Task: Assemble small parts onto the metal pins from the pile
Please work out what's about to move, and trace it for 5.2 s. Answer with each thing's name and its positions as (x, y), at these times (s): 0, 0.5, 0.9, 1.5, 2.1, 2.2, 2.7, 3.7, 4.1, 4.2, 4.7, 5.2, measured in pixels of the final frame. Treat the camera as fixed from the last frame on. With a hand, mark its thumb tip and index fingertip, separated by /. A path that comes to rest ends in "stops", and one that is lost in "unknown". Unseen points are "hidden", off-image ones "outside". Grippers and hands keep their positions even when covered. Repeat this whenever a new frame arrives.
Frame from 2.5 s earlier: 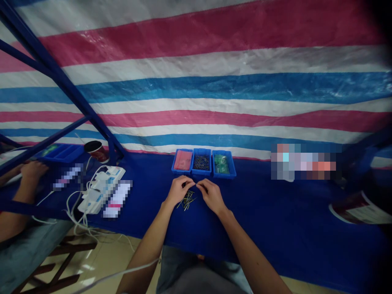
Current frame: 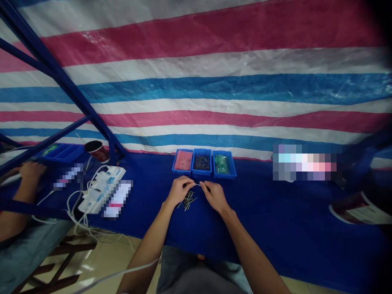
thin metal pin: (198, 185) (197, 184) (198, 184) (197, 184) (197, 184) (197, 184) (198, 184) (198, 184) (198, 184) (198, 184) (199, 184) (205, 172)
right hand: (201, 183)/(206, 193) (201, 183)/(206, 193) (201, 183)/(206, 193) (201, 183)/(205, 193) (202, 183)/(200, 188) (202, 183)/(200, 187) (202, 184)/(200, 187) (202, 184)/(201, 188) (203, 184)/(200, 189) (203, 184)/(201, 189) (202, 184)/(201, 188) (210, 173)/(209, 174)

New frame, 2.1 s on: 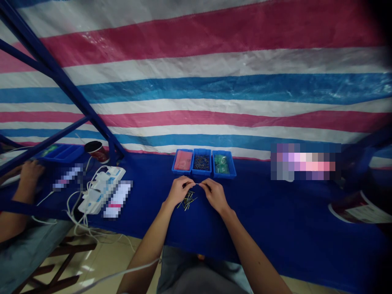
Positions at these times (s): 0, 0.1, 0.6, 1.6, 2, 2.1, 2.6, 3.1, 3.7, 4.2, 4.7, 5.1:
thin metal pin: (197, 184) (197, 184) (197, 184) (198, 184) (198, 184) (198, 184) (198, 184) (205, 171) hidden hidden hidden hidden
thin metal pin: hidden hidden hidden hidden hidden hidden hidden hidden hidden (194, 200) (195, 199) (198, 191)
right hand: (202, 183)/(200, 188) (202, 183)/(200, 187) (201, 184)/(200, 187) (202, 184)/(201, 188) (203, 184)/(200, 188) (203, 184)/(200, 188) (202, 184)/(201, 188) (210, 173)/(209, 174) (199, 192)/(198, 193) (198, 196)/(195, 198) (200, 195)/(197, 199) (204, 189)/(202, 192)

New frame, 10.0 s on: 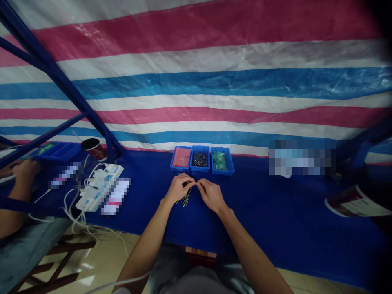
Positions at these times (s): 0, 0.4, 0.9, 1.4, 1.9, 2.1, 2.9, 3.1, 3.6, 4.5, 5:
left hand: (196, 182)/(196, 184) (195, 182)/(196, 184) (195, 183)/(196, 186) (196, 183)/(198, 184) (196, 183)/(196, 184) (196, 183)/(196, 184) (196, 182)/(196, 185) (196, 182)/(196, 185) (195, 182)/(194, 187) (195, 180)/(191, 189) (195, 179)/(189, 188)

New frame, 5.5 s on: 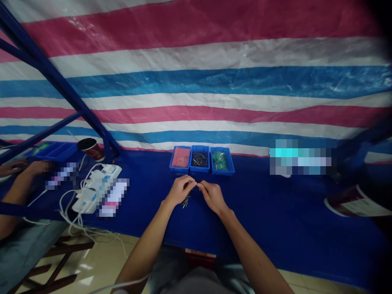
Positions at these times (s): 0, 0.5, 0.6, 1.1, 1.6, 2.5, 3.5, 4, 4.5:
right hand: (199, 185)/(201, 193) (199, 184)/(202, 194) (199, 184)/(201, 193) (199, 185)/(199, 192) (199, 184)/(196, 186) stops

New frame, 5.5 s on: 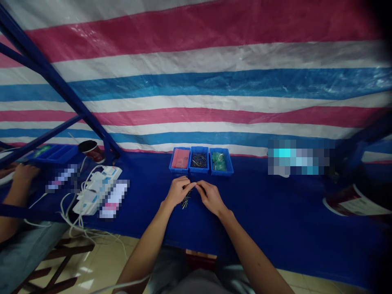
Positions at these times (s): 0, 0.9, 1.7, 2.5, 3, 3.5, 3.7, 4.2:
left hand: (195, 183)/(187, 192) (194, 183)/(190, 189) (194, 182)/(185, 191) (195, 183)/(195, 185) (195, 183)/(194, 186) (194, 183)/(192, 189) (194, 183)/(191, 189) (194, 183)/(188, 191)

